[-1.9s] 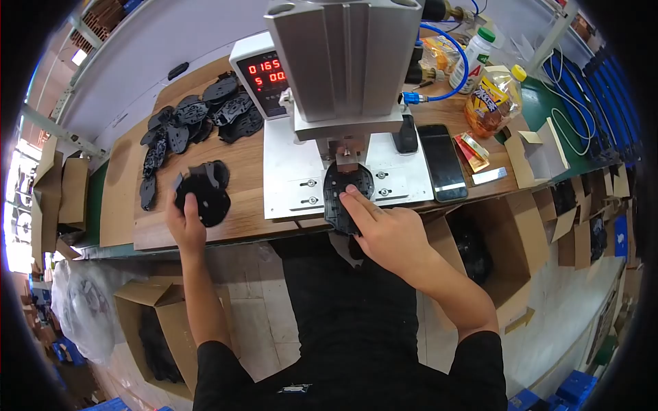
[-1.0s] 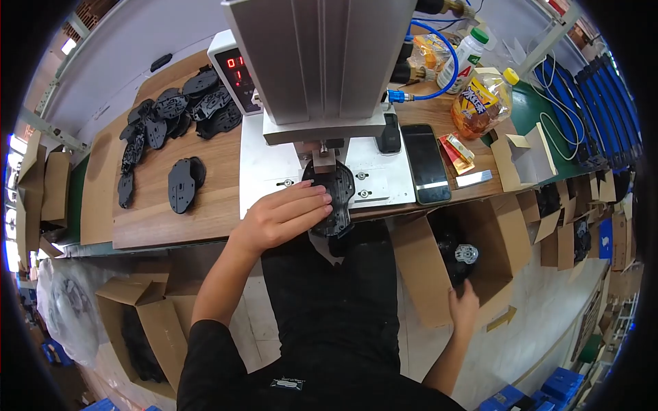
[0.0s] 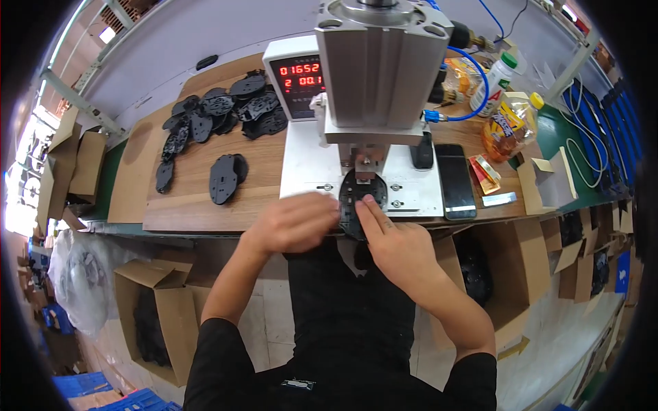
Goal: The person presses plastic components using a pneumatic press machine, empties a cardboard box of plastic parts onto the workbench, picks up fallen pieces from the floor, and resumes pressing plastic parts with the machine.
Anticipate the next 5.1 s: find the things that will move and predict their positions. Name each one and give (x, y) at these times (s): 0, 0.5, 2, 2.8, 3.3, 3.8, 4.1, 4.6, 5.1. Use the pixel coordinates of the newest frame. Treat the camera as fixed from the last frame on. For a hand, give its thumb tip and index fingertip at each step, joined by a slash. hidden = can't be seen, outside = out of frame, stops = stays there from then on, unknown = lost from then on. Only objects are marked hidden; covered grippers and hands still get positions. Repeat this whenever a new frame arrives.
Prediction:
black plastic mouse base: (223, 180) (207, 168) (372, 194) (361, 201) (354, 204) (355, 200) (362, 199) (473, 266) hidden
black plastic mouse base: (240, 167) (240, 167) (240, 167) (240, 167) (222, 167) (235, 195) (269, 228) (363, 212) (370, 201)
left hand: (320, 221)/(331, 215) (208, 173)/(198, 168) (350, 219)/(366, 209) (342, 219)/(359, 208) (207, 183)/(202, 159) (251, 229)/(231, 210) (259, 241)/(262, 228) (342, 225)/(356, 214) (352, 216)/(367, 202)
right hand: (374, 233)/(366, 204) (374, 232)/(368, 209) (465, 313)/(481, 300) (373, 235)/(362, 205) (378, 231)/(367, 209) (376, 229)/(368, 209) (375, 231)/(369, 213) (462, 275)/(473, 251) (453, 265)/(461, 250)

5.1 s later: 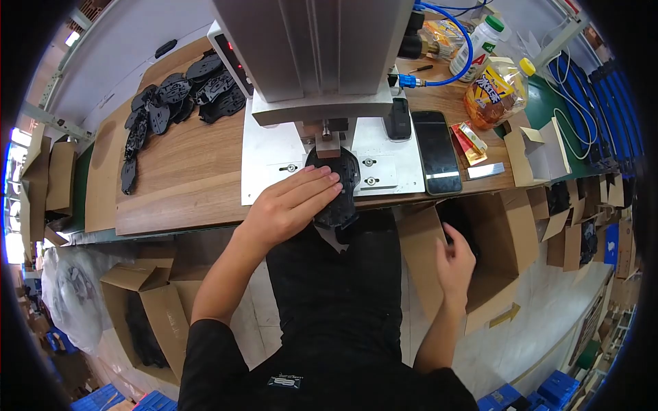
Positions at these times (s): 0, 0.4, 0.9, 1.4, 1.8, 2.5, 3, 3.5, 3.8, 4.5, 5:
black plastic mouse base: (334, 187) (333, 185) (328, 184) (328, 184) (329, 187) (476, 254) (468, 264) stops
black plastic mouse base: (222, 106) (222, 106) (222, 106) (225, 182) (221, 209) (332, 187) (332, 187) (331, 186) (331, 184) (330, 187) (381, 206)
black plastic mouse base: hidden hidden hidden hidden hidden hidden (215, 88) (215, 88) (218, 98) (211, 219) (305, 206)
left hand: (320, 199)/(336, 183) (316, 196)/(332, 184) (226, 136)/(221, 113) (223, 216)/(216, 196) (221, 229)/(212, 214) (313, 206)/(324, 197) (315, 203)/(326, 199) (264, 159)/(265, 144) (208, 134)/(204, 114) (212, 235)/(206, 222) (288, 218)/(297, 209)
right hand: (438, 243)/(446, 226) (346, 232)/(333, 186) (350, 211)/(341, 188) (348, 210)/(340, 188) (349, 209)/(344, 191) (476, 259)/(492, 242) (385, 235)/(390, 205) (349, 215)/(334, 184) (347, 215)/(336, 186) (350, 228)/(334, 191) (384, 233)/(387, 201)

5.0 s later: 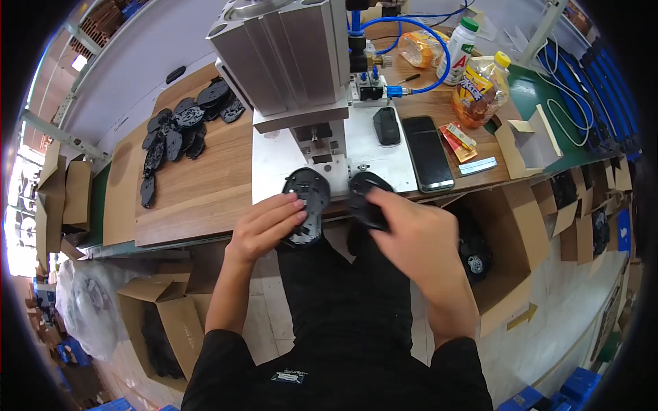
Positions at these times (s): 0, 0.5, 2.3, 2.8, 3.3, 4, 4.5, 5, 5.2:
black plastic mouse base: (305, 206) (331, 184) hidden hidden (353, 217) hidden hidden hidden hidden
black plastic mouse base: hidden hidden hidden hidden hidden hidden (231, 206) (225, 217) (222, 241)
black plastic mouse base: hidden hidden hidden hidden hidden hidden (196, 158) (186, 161) (163, 165)
left hand: (292, 218)/(299, 209) (321, 205)/(335, 192) unknown
right hand: (376, 225)/(375, 195) (424, 256)/(431, 235) unknown

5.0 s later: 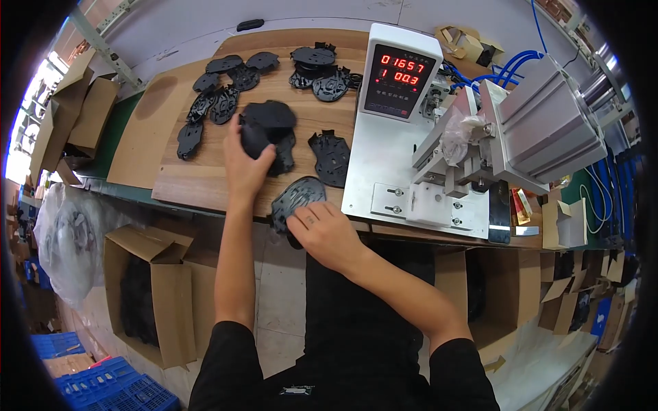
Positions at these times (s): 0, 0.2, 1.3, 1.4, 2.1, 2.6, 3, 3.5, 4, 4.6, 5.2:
black plastic mouse base: (297, 206) (300, 236) (434, 216) (433, 215) (432, 217) (432, 216) (433, 216) (451, 233) (490, 305) hidden hidden
black plastic mouse base: (278, 152) (268, 151) (279, 160) (281, 161) (312, 220) (312, 221) (287, 221) (389, 224) (439, 219) stops
black plastic mouse base: (330, 157) (330, 157) (330, 157) (330, 157) (330, 157) (330, 157) (330, 157) (330, 157) (330, 157) (330, 157) (315, 176)
black plastic mouse base: (265, 123) (233, 116) (271, 116) stops
left hand: (269, 147)/(236, 116) (246, 143)/(211, 125) (274, 143)/(249, 139) (274, 144)/(251, 142) (307, 246)/(315, 237) (306, 242)/(319, 228) (280, 229)/(280, 218) (368, 241)/(380, 233) (420, 231)/(436, 225) (413, 230)/(435, 223) (321, 214)/(323, 187)
right hand: (302, 229)/(296, 215) (318, 252)/(313, 238) (441, 245)/(432, 218) (439, 243)/(432, 220) (436, 248)/(430, 219) (437, 249)/(429, 219) (439, 241)/(434, 220) (452, 260)/(457, 233) (487, 309)/(499, 297) (436, 258)/(442, 220) (440, 244)/(438, 224)

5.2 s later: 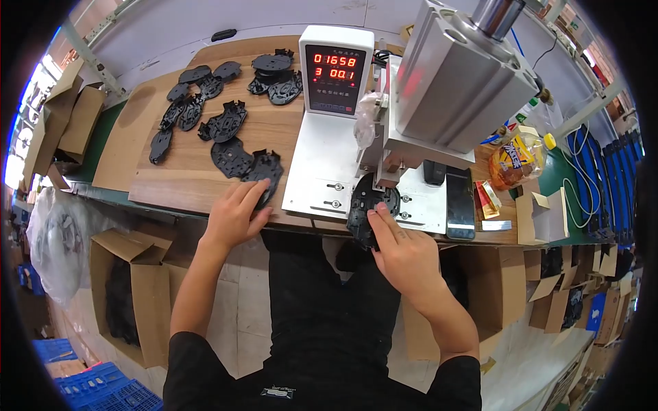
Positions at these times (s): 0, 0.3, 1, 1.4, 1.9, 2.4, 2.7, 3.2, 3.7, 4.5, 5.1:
black plastic mouse base: (373, 209) (373, 209) (374, 209) (470, 280) hidden hidden hidden hidden hidden hidden hidden
black plastic mouse base: (263, 176) (259, 194) (268, 217) (377, 211) (375, 213) (373, 207) (374, 209) (373, 210) (372, 209) hidden hidden
black plastic mouse base: (231, 157) (231, 157) (231, 157) (231, 157) (231, 157) (231, 157) (230, 181) (256, 208) (238, 212) (395, 208) (387, 199)
left hand: (265, 210)/(265, 185) (254, 226)/(257, 205) (251, 226)/(256, 220) (357, 226)/(365, 220) (354, 227)/(365, 220) (297, 206)/(302, 185) (238, 217)/(231, 189) (244, 230)/(248, 221) (232, 221)/(229, 209) (357, 226)/(373, 217) (337, 224)/(355, 214)
right hand: (382, 238)/(376, 216) (384, 240)/(376, 217) (381, 238)/(377, 216) (465, 298)/(481, 282) (390, 269)/(400, 236) (377, 241)/(372, 212) (376, 249)/(371, 214) (380, 240)/(376, 215) (371, 248)/(373, 216) (429, 282)/(442, 261) (381, 243)/(372, 211)

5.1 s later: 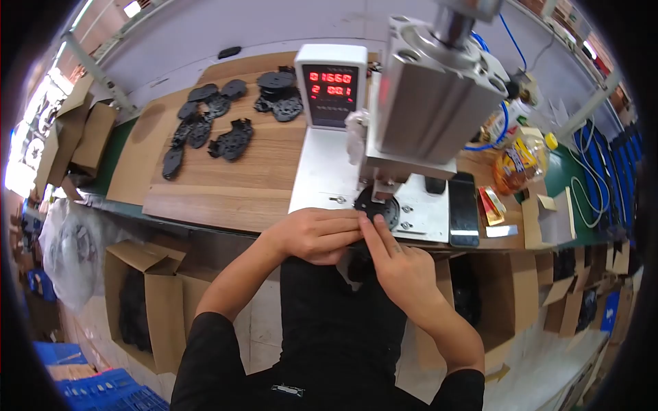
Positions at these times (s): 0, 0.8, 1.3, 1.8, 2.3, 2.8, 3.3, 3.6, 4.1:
black plastic mouse base: (376, 211) (374, 219) (373, 222) (478, 297) hidden hidden hidden hidden hidden
black plastic mouse base: (234, 140) (234, 197) (212, 223) (376, 221) stops
black plastic mouse base: (217, 148) (243, 179) (251, 191) (251, 191) (251, 191) (251, 191) (266, 196) (257, 217) (255, 231)
left hand: (338, 235)/(355, 226) (232, 216)/(231, 199) (213, 221)/(212, 217) (354, 230)/(364, 226) (355, 234)/(367, 227) (317, 224)/(329, 207) (250, 220)/(256, 203) (254, 236)/(262, 221) (245, 239)/(243, 235)
right hand: (381, 253)/(371, 222) (385, 252)/(374, 227) (380, 256)/(372, 228) (472, 312)/(491, 296) (399, 271)/(407, 241) (381, 247)/(379, 221) stops

